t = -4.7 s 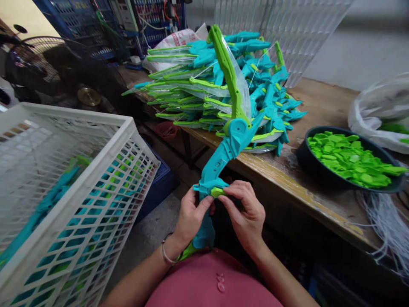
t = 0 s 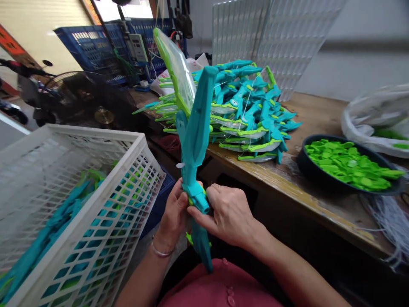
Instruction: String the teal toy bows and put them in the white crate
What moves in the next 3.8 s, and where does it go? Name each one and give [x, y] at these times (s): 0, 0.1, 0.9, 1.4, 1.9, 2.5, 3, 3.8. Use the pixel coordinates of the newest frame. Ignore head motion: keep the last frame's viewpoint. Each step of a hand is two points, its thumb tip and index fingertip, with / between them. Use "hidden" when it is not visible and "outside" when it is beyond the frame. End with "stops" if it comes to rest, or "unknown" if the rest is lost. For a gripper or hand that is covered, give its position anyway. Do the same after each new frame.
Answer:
teal and green toy bow: [193, 191] [198, 192] [237, 208] [271, 231] [249, 208] [236, 194] [245, 211] [227, 251]
small green plastic cap: [190, 201] [196, 204] [236, 221] [268, 245] [247, 215] [241, 201] [246, 215] [226, 257]
white bow string: hidden hidden hidden hidden hidden [378, 205] [242, 234] [256, 228]
left hand: [186, 191]/[193, 181] [194, 194]/[198, 183] [241, 220]/[238, 211] [272, 238]/[268, 230] [250, 213]/[247, 218] [239, 211]/[236, 208] [245, 229]/[245, 225] [220, 266]/[224, 255]
right hand: [188, 207]/[207, 204] [196, 209]/[212, 209] [236, 237]/[258, 239] [266, 256]/[285, 266] [305, 219]/[309, 224] [374, 200]/[378, 209] [244, 238]/[244, 244] [275, 206]/[275, 204]

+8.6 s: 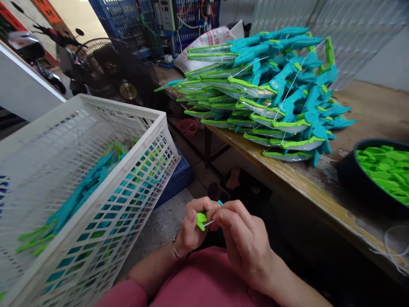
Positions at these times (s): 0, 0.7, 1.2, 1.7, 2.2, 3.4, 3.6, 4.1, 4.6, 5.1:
teal and green toy bow: [202, 222] [205, 215] [240, 254] [238, 272] [230, 276] [235, 274] [233, 276] [236, 278] [235, 278] [243, 280]
white bow string: [209, 223] [203, 224] [292, 252] hidden hidden [244, 235] [244, 236] [247, 248] [244, 246] [240, 244]
left hand: [196, 206]/[209, 226] [196, 201]/[213, 217] [243, 216]/[236, 176] [236, 207]/[251, 194] [232, 207]/[236, 213] [239, 209]/[237, 210] [239, 213]/[237, 215] [243, 218]/[243, 218] [242, 219]/[245, 220] [247, 217]/[244, 219]
right hand: [223, 222]/[212, 221] [218, 226]/[207, 222] [240, 201]/[235, 195] unknown

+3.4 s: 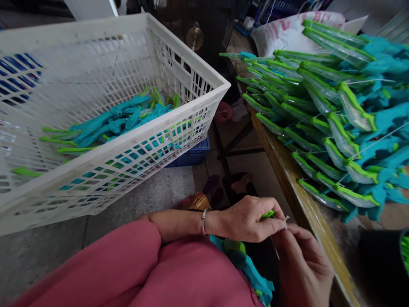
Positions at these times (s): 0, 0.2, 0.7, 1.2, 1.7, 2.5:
teal and green toy bow: [257, 280] [257, 281] [258, 283] [259, 284] [271, 292] [278, 300]
white bow string: [277, 251] [277, 252] [281, 265] [278, 262] [275, 258] [280, 261]
left hand: [287, 227]/[281, 226] [286, 231]/[282, 231] [290, 238]/[286, 236] [292, 239]/[289, 240] [301, 241]/[288, 239] [291, 232]/[280, 237]
right hand: [281, 231]/[281, 231] [282, 235]/[288, 235] [291, 241]/[289, 236] [289, 238]/[290, 236] [294, 240]/[295, 243] [289, 240]/[291, 239]

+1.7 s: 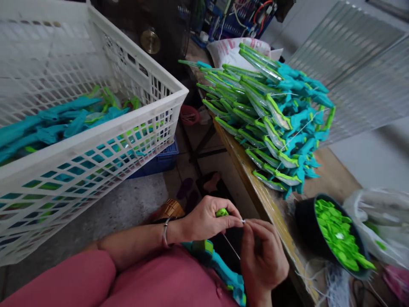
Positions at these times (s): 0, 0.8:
left hand: [248, 224]/[241, 225] [242, 218]/[235, 224]

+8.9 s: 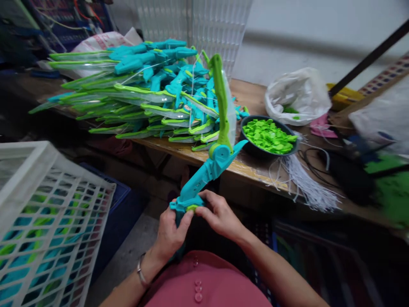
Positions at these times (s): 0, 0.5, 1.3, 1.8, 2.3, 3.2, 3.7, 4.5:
teal and green toy bow: [187, 201] [175, 195] [203, 219] [209, 218] [207, 217] stops
small green plastic cap: [192, 207] [179, 202] hidden hidden hidden hidden hidden hidden
small green plastic cap: hidden hidden hidden [226, 193] [210, 210] [206, 216] stops
left hand: [191, 208]/[191, 209] [181, 204]/[180, 206] [188, 222]/[196, 215] [199, 216]/[205, 216] [199, 218]/[202, 218] stops
right hand: [196, 207]/[194, 201] [249, 162]/[244, 162] [278, 142]/[278, 142] [229, 192]/[232, 195] [210, 213]/[213, 215] [206, 220]/[202, 213] [204, 221]/[205, 214] [203, 222]/[204, 216]

